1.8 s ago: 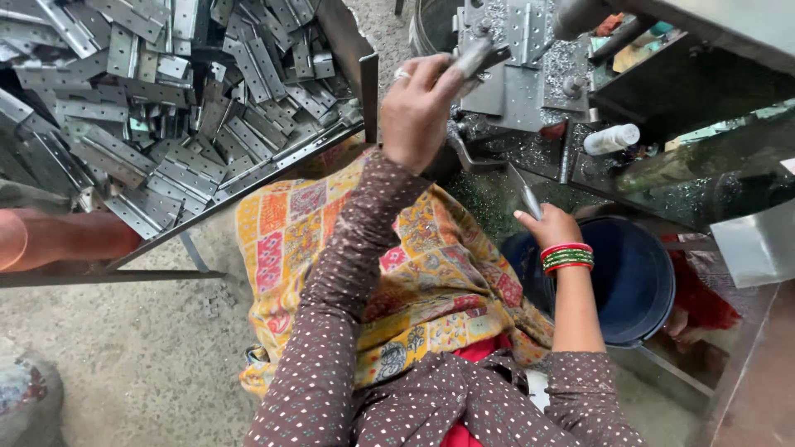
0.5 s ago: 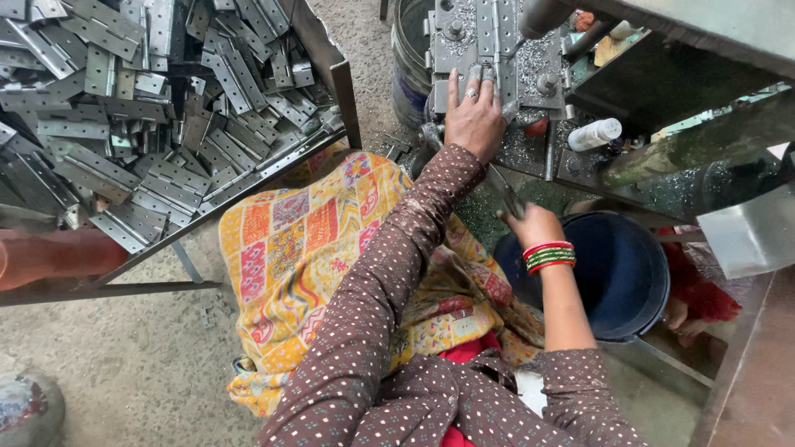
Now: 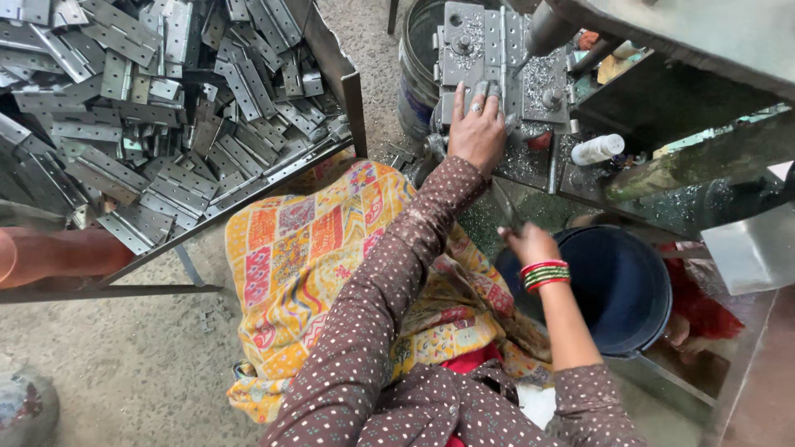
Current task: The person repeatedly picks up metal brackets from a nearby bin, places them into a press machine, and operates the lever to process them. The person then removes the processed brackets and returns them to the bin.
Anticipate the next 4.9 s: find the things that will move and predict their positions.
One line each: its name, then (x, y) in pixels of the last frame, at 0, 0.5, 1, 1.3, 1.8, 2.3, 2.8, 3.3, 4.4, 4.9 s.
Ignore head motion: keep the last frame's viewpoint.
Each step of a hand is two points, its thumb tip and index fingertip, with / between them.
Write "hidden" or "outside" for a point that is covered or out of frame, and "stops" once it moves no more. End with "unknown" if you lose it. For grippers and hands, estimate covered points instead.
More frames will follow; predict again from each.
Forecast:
steel hinge bracket: (506, 94) (506, 67) (508, 53) (507, 48) (502, 41) hidden hidden hidden hidden hidden
steel hinge bracket: hidden hidden hidden hidden hidden (509, 127) (493, 87) (505, 91) (499, 90) (505, 69)
left hand: (494, 119)/(492, 106) (499, 119)/(497, 99) (498, 99)/(497, 99) (500, 95)/(499, 91) (500, 88)/(491, 88) (501, 154)/(506, 136) (496, 107)/(501, 81) (498, 125)/(492, 110) (492, 111)/(488, 101) (495, 90)/(494, 87)
right hand: (503, 225)/(523, 233) (496, 227)/(514, 231) (493, 224)/(506, 230) (504, 224)/(526, 230) (497, 222)/(517, 230) (502, 213)/(526, 218) (502, 211)/(527, 218) (500, 213)/(523, 219) (488, 225)/(503, 230) (499, 219)/(518, 227)

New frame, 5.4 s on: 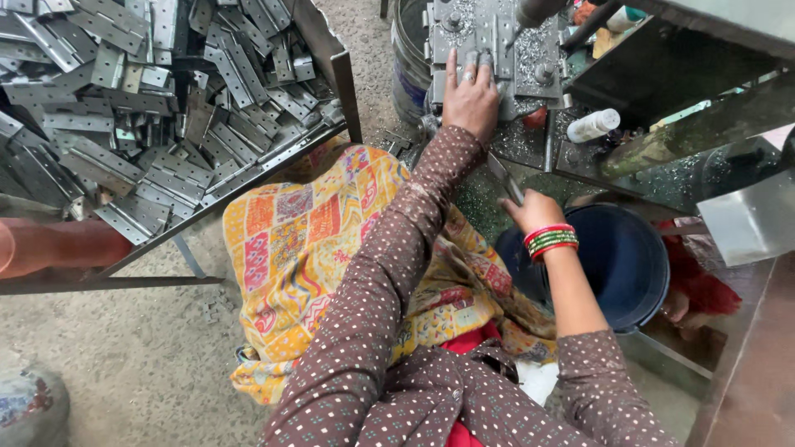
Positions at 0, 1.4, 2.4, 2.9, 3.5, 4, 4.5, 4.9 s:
metal press lever handle: (511, 186) (506, 193) (509, 192) (501, 189) (504, 190) (507, 190) (491, 206) (489, 202)
steel hinge bracket: (496, 47) (486, 25) (486, 25) (486, 25) (486, 25) (488, 24) (490, 16) outside
steel hinge bracket: hidden hidden (242, 120) (240, 124) (462, 75) (490, 82) (489, 73) (488, 46)
left hand: (487, 95)/(483, 95) (352, 119)/(340, 94) (261, 139)/(232, 115) (237, 131)/(234, 116) (463, 89)/(446, 52) (491, 110)/(479, 85) (483, 112)/(479, 100) (482, 92)/(479, 88)
right hand: (500, 206)/(523, 211) (497, 213)/(516, 229) (496, 209)/(508, 222) (490, 206)/(504, 219) (492, 207)/(513, 214) (497, 206)/(520, 209) (482, 220)/(500, 225) (483, 213)/(497, 218)

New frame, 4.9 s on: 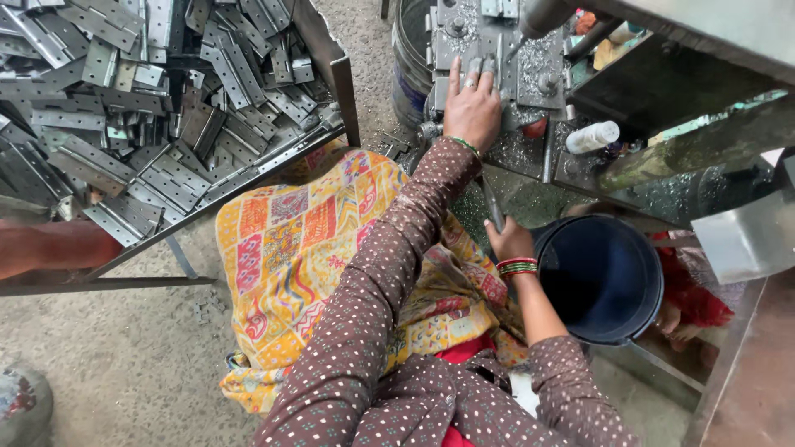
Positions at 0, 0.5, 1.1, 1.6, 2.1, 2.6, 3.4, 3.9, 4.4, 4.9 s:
metal press lever handle: (493, 207) (501, 205) (501, 206) (504, 202) (506, 200) (508, 199) (489, 212) (499, 207) (511, 201) (502, 210)
steel hinge bracket: (499, 53) (498, 45) (498, 33) hidden hidden hidden hidden hidden hidden hidden
steel hinge bracket: hidden hidden hidden (491, 73) (521, 101) (468, 79) (494, 82) (499, 66) (499, 51) (500, 51)
left hand: (492, 99)/(488, 94) (495, 90)/(490, 93) (490, 76)/(487, 78) (485, 119)/(486, 113) (511, 113)/(503, 103) (474, 90)/(449, 56) (488, 112)/(485, 97) (491, 95)/(487, 91) (503, 98)/(496, 93) (493, 95)/(495, 91)
right hand: (488, 219)/(501, 224) (492, 219)/(516, 231) (492, 220)/(512, 227) (495, 219)/(516, 224) (496, 212)/(517, 218) (496, 215)/(517, 218) (482, 220)/(495, 225) (493, 222)/(510, 225) (498, 218)/(520, 227) (493, 224)/(513, 233)

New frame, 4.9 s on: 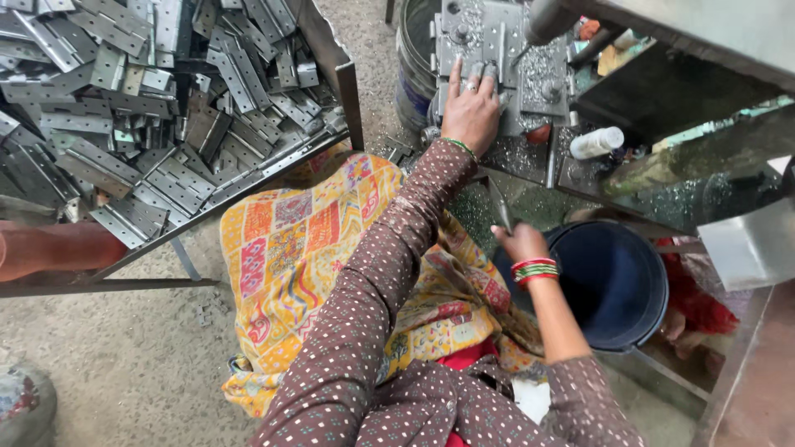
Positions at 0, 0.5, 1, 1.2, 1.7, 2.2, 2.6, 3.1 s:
metal press lever handle: (503, 211) (498, 212) (511, 202) stops
small stack of steel hinge brackets: hidden hidden hidden (168, 167) (181, 166) (392, 95) (461, 85) (488, 105)
left hand: (495, 96)/(497, 92) (486, 103)/(494, 89) (210, 158)/(178, 153) (199, 167)/(159, 168) (180, 163)/(186, 173) (391, 103)/(370, 66) (472, 123)/(478, 91) (471, 103)/(466, 80)
right hand: (494, 225)/(514, 234) (487, 224)/(504, 228) (498, 219)/(518, 233) (495, 217)/(517, 229) (502, 215)/(522, 227) (500, 216)/(525, 222) stops

